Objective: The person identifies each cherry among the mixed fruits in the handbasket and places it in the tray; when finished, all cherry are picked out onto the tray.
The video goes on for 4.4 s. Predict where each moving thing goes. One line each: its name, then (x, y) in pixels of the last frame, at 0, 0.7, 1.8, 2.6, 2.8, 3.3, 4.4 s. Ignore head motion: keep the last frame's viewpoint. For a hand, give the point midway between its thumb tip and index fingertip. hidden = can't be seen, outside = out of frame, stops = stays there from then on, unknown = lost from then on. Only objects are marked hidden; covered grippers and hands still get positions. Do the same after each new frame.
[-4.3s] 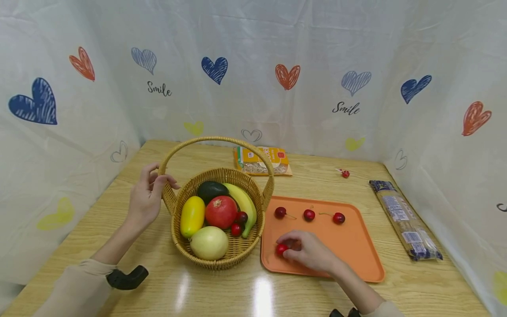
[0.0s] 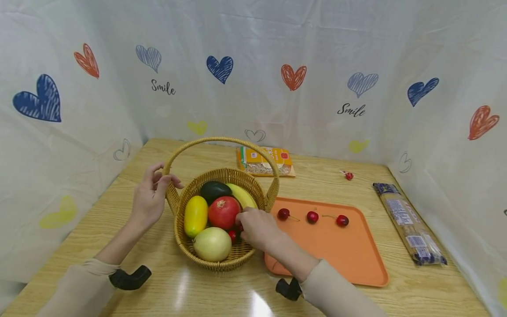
dark red cherry: hidden hidden hidden (238, 228) (241, 228) (250, 224) (314, 230)
right hand: (238, 234) (238, 235) (236, 233) (232, 232) (232, 232) (245, 227) (311, 231)

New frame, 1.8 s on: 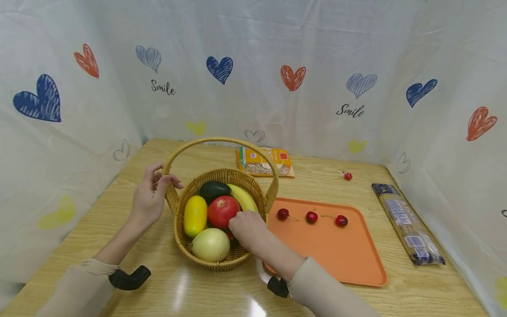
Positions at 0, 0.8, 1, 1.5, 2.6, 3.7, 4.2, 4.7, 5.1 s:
dark red cherry: hidden (238, 228) (240, 228) (250, 224) (314, 230) (323, 244) (321, 249) stops
right hand: (236, 233) (231, 232) (232, 232) (245, 227) (311, 231) (321, 245) (318, 252) stops

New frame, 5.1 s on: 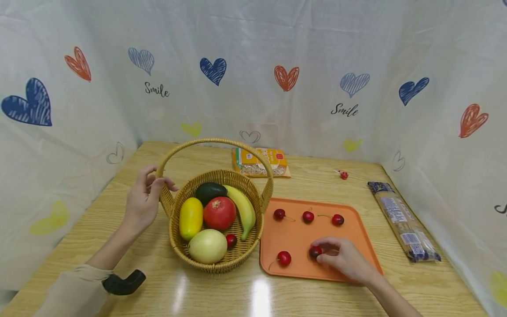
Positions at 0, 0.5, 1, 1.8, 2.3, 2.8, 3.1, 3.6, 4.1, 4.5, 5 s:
right hand: (313, 255) (317, 248) (311, 236) (283, 224) (256, 225) (244, 226) (239, 228) (230, 239) (230, 248) stops

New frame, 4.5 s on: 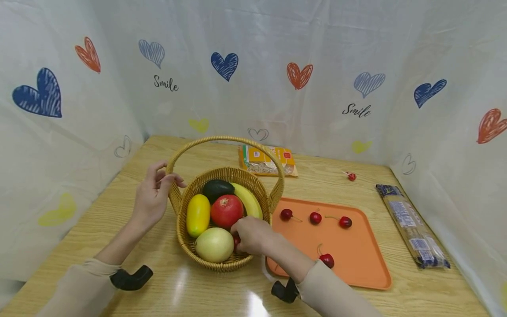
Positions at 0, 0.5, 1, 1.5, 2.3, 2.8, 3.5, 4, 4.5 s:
red cherry: (237, 240) (237, 238) (237, 236) (240, 230) (281, 216) (318, 226) (365, 252) (360, 255) (355, 258)
right hand: (235, 249) (235, 248) (233, 240) (234, 232) (276, 219) (314, 228) (362, 251) (357, 256) (353, 260)

